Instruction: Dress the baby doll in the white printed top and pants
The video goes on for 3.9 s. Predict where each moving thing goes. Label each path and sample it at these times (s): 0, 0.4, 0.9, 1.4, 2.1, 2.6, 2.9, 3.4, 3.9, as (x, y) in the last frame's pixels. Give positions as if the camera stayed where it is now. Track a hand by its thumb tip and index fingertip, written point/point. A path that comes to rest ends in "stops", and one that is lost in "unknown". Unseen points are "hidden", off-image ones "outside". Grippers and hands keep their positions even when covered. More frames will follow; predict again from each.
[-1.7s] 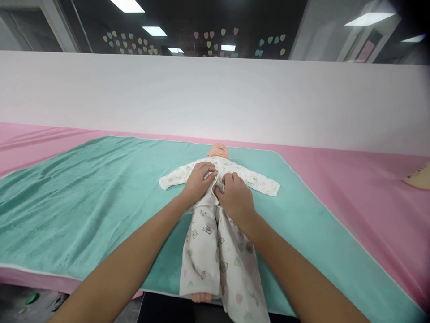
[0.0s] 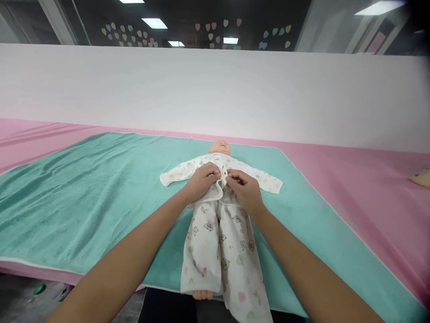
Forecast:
left hand: (221, 174)/(218, 182) (220, 173)/(218, 181) (220, 173)/(219, 181) (222, 174)/(221, 183) (221, 175)/(221, 181) (217, 178)/(219, 176) (213, 204)/(217, 193) (208, 208)/(219, 203) (169, 177)/(163, 174)
right hand: (229, 178)/(226, 182) (229, 180)/(225, 184) (227, 181)/(222, 183) (224, 183)/(218, 183) (229, 178)/(223, 176) (224, 194)/(222, 181) (233, 209)/(231, 203) (244, 204)/(236, 205) (264, 184)/(262, 178)

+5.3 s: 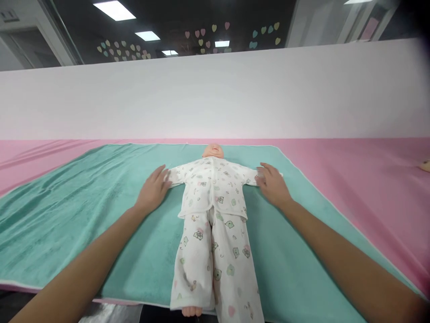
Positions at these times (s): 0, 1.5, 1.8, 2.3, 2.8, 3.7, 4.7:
white printed baby pants: (214, 257) (214, 257) (214, 257) (215, 247) (217, 259) (216, 260) (216, 266)
left hand: (167, 182)/(167, 171) (216, 165)/(215, 165) (216, 169)/(214, 165) outside/(192, 304) outside outside/(191, 320) (173, 239)/(182, 236)
right hand: (259, 177)/(258, 169) (257, 187)/(255, 174) (256, 192)/(254, 177) (202, 321)/(202, 318) outside outside (270, 272)/(260, 265)

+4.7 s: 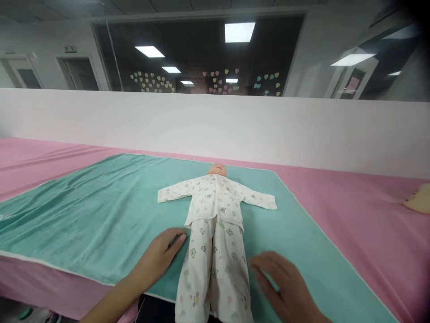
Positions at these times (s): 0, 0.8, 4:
left hand: (183, 235)/(189, 236) (94, 235)/(105, 229) (207, 184)/(210, 180)
right hand: (258, 268)/(251, 261) (289, 217)/(296, 229) (309, 237)/(309, 220)

